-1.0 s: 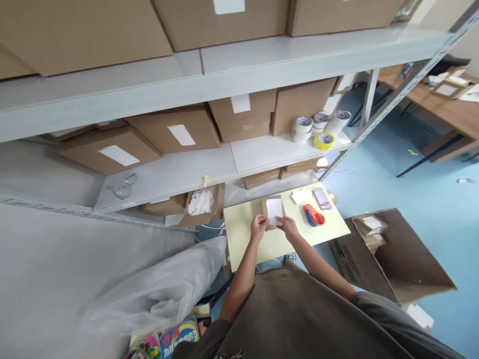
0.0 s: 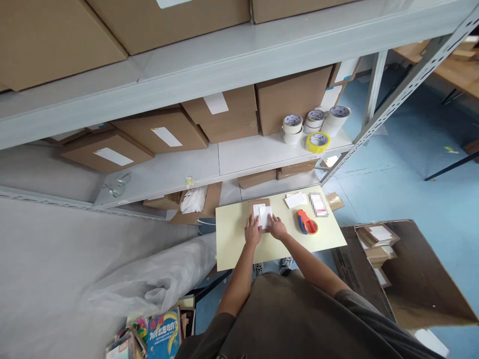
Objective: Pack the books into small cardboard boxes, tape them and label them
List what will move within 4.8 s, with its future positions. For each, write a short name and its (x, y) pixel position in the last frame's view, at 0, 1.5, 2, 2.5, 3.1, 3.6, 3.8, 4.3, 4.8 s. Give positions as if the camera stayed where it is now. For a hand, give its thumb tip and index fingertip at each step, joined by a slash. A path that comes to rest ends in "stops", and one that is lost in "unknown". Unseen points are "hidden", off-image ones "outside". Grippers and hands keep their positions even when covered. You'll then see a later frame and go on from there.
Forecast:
small cardboard box: (260, 214) (282, 207) (339, 228) (369, 229) (369, 235) stops
white label sticker: (265, 216) (282, 215) (375, 244) (432, 239) hidden hidden hidden hidden hidden
left hand: (262, 225)/(259, 217) (271, 221)/(268, 204) (358, 242)/(356, 225) unknown
right hand: (269, 225)/(269, 213) (279, 231)/(287, 219) (367, 258)/(370, 249) (460, 260)/(455, 254) (414, 227)/(408, 221) (319, 206)/(319, 198) (296, 206)/(296, 195) (305, 221)/(305, 215) (301, 227)/(304, 224)

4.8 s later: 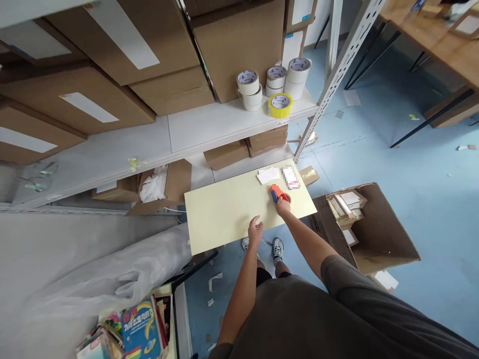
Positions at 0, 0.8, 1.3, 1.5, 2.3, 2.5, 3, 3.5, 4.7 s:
orange and blue tape dispenser: (279, 195) (242, 180) (215, 177) (227, 168) (229, 119) (228, 122) (234, 122) stops
left hand: (263, 220)/(259, 216) (208, 186)/(213, 174) (170, 171)/(183, 175) (160, 162)/(176, 164) (182, 171)/(141, 161) (185, 183)/(158, 171) (181, 223)/(175, 214) (149, 298)/(140, 285) outside
right hand: (274, 202)/(276, 199) (243, 191)/(246, 189) (218, 193)/(222, 186) (222, 184)/(228, 178) (236, 128)/(231, 121) (237, 128)/(231, 120) (219, 179)/(210, 167) (184, 246)/(170, 239) outside

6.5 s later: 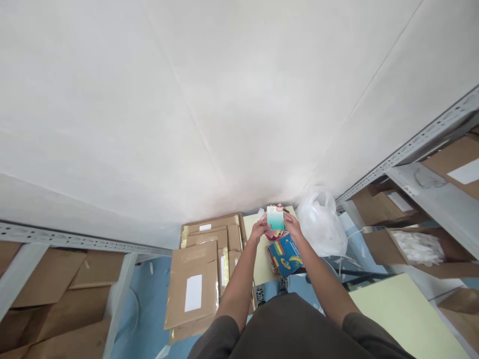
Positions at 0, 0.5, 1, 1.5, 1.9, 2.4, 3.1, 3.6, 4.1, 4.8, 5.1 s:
small teal and white book: (275, 218) (318, 216) outside outside outside outside outside outside outside outside outside
right hand: (282, 221)/(283, 213) (328, 228)/(327, 214) outside outside outside outside outside outside outside outside outside

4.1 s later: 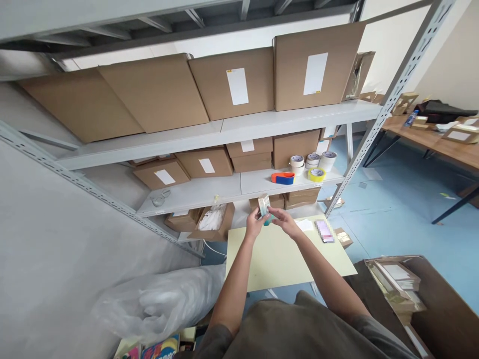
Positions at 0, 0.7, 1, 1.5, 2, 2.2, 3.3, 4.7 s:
orange and blue tape dispenser: (283, 178) (283, 178) (283, 178) (283, 178) (283, 178) (283, 178) (283, 177) (325, 255)
small teal and white book: (265, 209) (269, 232) (268, 245) (263, 245) (238, 246) stops
left hand: (271, 216)/(266, 205) (263, 234)/(262, 228) (266, 245)/(261, 241) (262, 251)/(261, 246) (233, 252)/(232, 246) (235, 247)/(235, 238) (277, 201)/(276, 191) (271, 247)/(274, 239)
right hand: (272, 219)/(271, 209) (272, 231)/(273, 229) (274, 239)/(275, 239) (265, 245)/(266, 246) (237, 248)/(239, 244) (245, 239)/(247, 233) (292, 183)/(286, 175) (328, 257)/(326, 258)

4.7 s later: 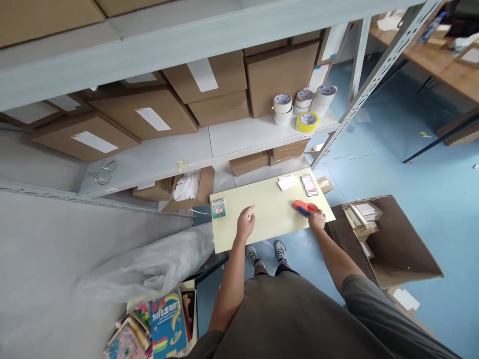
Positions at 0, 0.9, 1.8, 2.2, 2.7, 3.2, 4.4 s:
white foam wrap sheet: hidden hidden (153, 289) (159, 295) (108, 310) (120, 300) (233, 224)
left hand: (252, 214)/(255, 205) (195, 275)/(189, 266) (150, 300)/(146, 295) (149, 316)/(147, 309) (120, 310)/(110, 307) (129, 300)/(114, 295) (242, 223)/(232, 210)
right hand: (309, 211)/(306, 211) (223, 227)/(217, 220) (165, 279)/(161, 276) (166, 279)/(168, 280) (107, 306)/(116, 300) (122, 297)/(133, 288) (273, 200)/(281, 201)

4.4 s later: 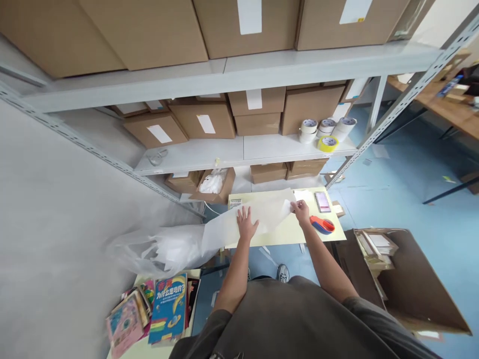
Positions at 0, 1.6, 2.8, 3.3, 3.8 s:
small teal and white book: (236, 204) (236, 204) (226, 210) (237, 225) (238, 229)
white foam wrap sheet: (251, 218) (275, 222) (269, 226) (269, 226) hidden
left hand: (257, 221)/(250, 208) (268, 239)/(266, 226) (224, 215)/(225, 214) unknown
right hand: (291, 202)/(297, 206) (307, 220)/(308, 221) (232, 219)/(231, 212) (239, 227)/(242, 227) (244, 241)/(243, 228)

